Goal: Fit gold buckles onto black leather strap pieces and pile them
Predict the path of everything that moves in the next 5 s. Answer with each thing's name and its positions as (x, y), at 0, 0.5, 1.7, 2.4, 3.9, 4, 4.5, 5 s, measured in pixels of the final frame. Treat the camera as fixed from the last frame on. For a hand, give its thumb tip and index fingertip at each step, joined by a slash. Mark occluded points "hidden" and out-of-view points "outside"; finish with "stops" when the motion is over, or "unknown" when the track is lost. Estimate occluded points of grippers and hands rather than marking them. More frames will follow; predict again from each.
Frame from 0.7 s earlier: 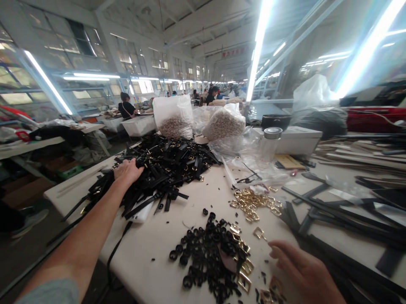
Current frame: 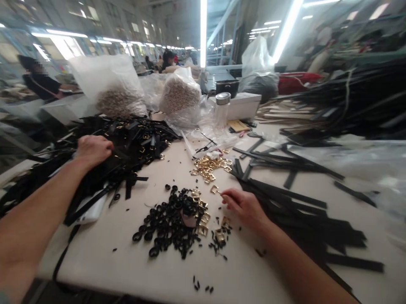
black leather strap piece: (237, 171) (242, 177) (211, 198) (215, 202) (214, 210) (215, 210) (213, 202) (214, 202)
left hand: (109, 151)/(111, 151) (142, 175)/(146, 166) (199, 194)/(196, 186) (204, 201)/(205, 186) (212, 212)/(215, 210) (211, 212)/(214, 213) (202, 193)/(197, 180) (206, 198)/(204, 186)
right hand: (223, 197)/(220, 200) (245, 183)/(244, 174) (215, 204)/(215, 196) (215, 207)/(215, 198) (214, 211)/(216, 213) (214, 210)/(217, 214) (217, 207)/(220, 207) (216, 207)/(216, 202)

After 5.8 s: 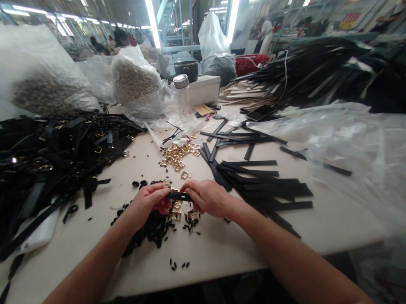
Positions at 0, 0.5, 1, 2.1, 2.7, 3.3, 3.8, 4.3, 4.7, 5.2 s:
black leather strap piece: (180, 197) (181, 198) (181, 199) (176, 191) (179, 194) (183, 186) (184, 186) (186, 193) (187, 192) (194, 183)
left hand: (172, 190)/(169, 199) (172, 191)/(169, 200) (173, 192)/(169, 201) (160, 185)/(157, 198) (165, 188)/(164, 200) (169, 191)/(167, 192) (170, 194)/(167, 194) (177, 197)/(177, 196) (177, 195)/(177, 195) (169, 189)/(171, 187)
right hand: (186, 191)/(182, 196) (185, 194)/(186, 204) (184, 194)/(185, 203) (189, 192)/(186, 184) (185, 200)/(186, 194) (188, 185)/(186, 173) (187, 188)/(186, 168) (179, 199)/(179, 193) (180, 197)/(180, 193) (189, 186)/(191, 186)

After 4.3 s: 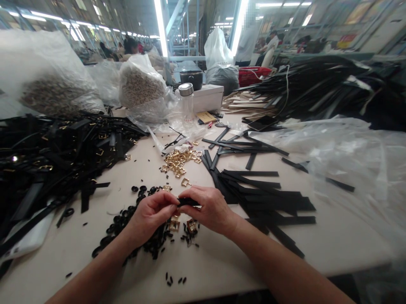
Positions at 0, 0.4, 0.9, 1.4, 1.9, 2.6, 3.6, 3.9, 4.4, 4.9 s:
black leather strap piece: (187, 202) (187, 201) (194, 192) (207, 180) (206, 181) (202, 185) (201, 184) (201, 187) stops
small black keeper loop: hidden hidden hidden hidden hidden hidden hidden hidden (136, 184) (149, 176)
reddish-brown scrap: hidden hidden hidden (160, 220) (160, 220) (157, 222) (186, 108) hidden hidden hidden
left hand: (177, 206)/(177, 204) (177, 205)/(177, 204) (170, 197)/(171, 195) (154, 174)/(154, 173) (156, 179)/(154, 182) (157, 222)/(163, 216) (171, 113)/(167, 112) (148, 179)/(146, 180) (136, 188)/(138, 187) (150, 179)/(149, 177)
right hand: (179, 208)/(179, 201) (181, 206)/(180, 202) (190, 194)/(192, 194) (201, 181)/(204, 185) (199, 182)/(203, 185) (196, 185)/(199, 187) (196, 186)/(198, 188) (194, 187)/(196, 189) stops

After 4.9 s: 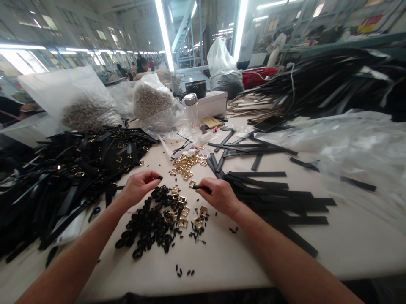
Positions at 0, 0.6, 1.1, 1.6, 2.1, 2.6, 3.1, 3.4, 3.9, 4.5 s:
black leather strap piece: (204, 189) (201, 188) (196, 195) (194, 195) (196, 191) (201, 185) (200, 187) (200, 187) (200, 188) (207, 179)
gold buckle: hidden hidden hidden hidden hidden (183, 199) (183, 199) (183, 199) (184, 197) (193, 182)
small black keeper loop: (160, 178) (192, 185) (191, 193) (194, 195) hidden hidden hidden hidden hidden hidden
left hand: (161, 181)/(160, 179) (192, 187)/(190, 186) (194, 195)/(192, 195) (198, 198)/(195, 196) (190, 190)/(186, 196) (179, 199)/(180, 197) (180, 197)/(177, 201) (181, 197)/(178, 198) (185, 197)/(183, 196) (194, 185)/(193, 183)
right hand: (198, 190)/(200, 191) (196, 188)/(197, 190) (191, 196)/(197, 197) (193, 188)/(189, 179) (192, 195)/(195, 192) (198, 186)/(200, 187) (197, 189)/(200, 189) (197, 189)/(200, 190) (197, 189)/(199, 189) (203, 179)/(205, 180)

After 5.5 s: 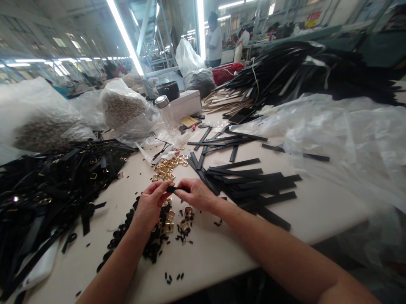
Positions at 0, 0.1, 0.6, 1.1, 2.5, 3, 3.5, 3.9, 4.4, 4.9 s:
gold buckle: (169, 188) (170, 187) (174, 187) (173, 187) (174, 192) (174, 191) (175, 191) (175, 195) (174, 196) (174, 191)
left hand: (167, 182)/(167, 183) (166, 183)/(166, 182) (175, 189)/(174, 188) (170, 187)/(169, 189) (172, 190)/(169, 189) (173, 192)/(169, 192) (174, 188)/(172, 188) (172, 191)/(170, 189) (174, 192)/(170, 193) (172, 189)/(171, 189)
right hand: (176, 192)/(178, 196) (176, 190)/(178, 194) (176, 191)/(177, 194) (176, 191)/(178, 195) (175, 194)/(177, 200) (174, 196)/(176, 200) (177, 192)/(178, 200) (173, 193)/(178, 201) (173, 199)/(173, 203) (175, 192)/(179, 199)

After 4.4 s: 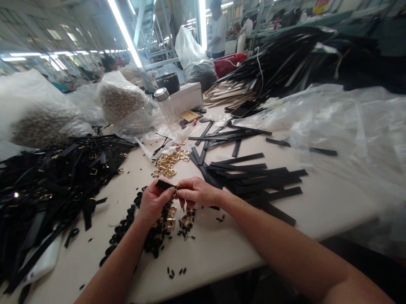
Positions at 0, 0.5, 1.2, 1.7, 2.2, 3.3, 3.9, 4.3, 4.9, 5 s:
black leather strap piece: (175, 187) (176, 184) (184, 192) (179, 182) (177, 187) (177, 177) (176, 165) (175, 162) (160, 173) (157, 181)
gold buckle: (175, 192) (176, 187) (176, 190) (180, 183) (175, 187) (176, 185) (175, 181) (175, 181) (178, 187) (177, 191)
small black keeper loop: hidden hidden hidden hidden hidden (178, 174) (176, 172) (176, 172) (173, 181) (170, 188)
left hand: (175, 188)/(171, 188) (173, 185)/(172, 185) (174, 186)/(172, 185) (173, 185)/(175, 184) (174, 188)/(174, 186) (176, 189)/(174, 190) (178, 186)/(176, 186) (179, 188)/(179, 189) (173, 189)/(172, 178) (174, 194)/(175, 182)
right hand: (174, 195)/(174, 199) (176, 187)/(180, 195) (175, 192)/(178, 197) (180, 184)/(182, 191) (179, 190)/(181, 197) (173, 199)/(168, 183) (174, 181)/(169, 183) (175, 181)/(172, 188) (174, 182)/(175, 192) (171, 189)/(167, 195)

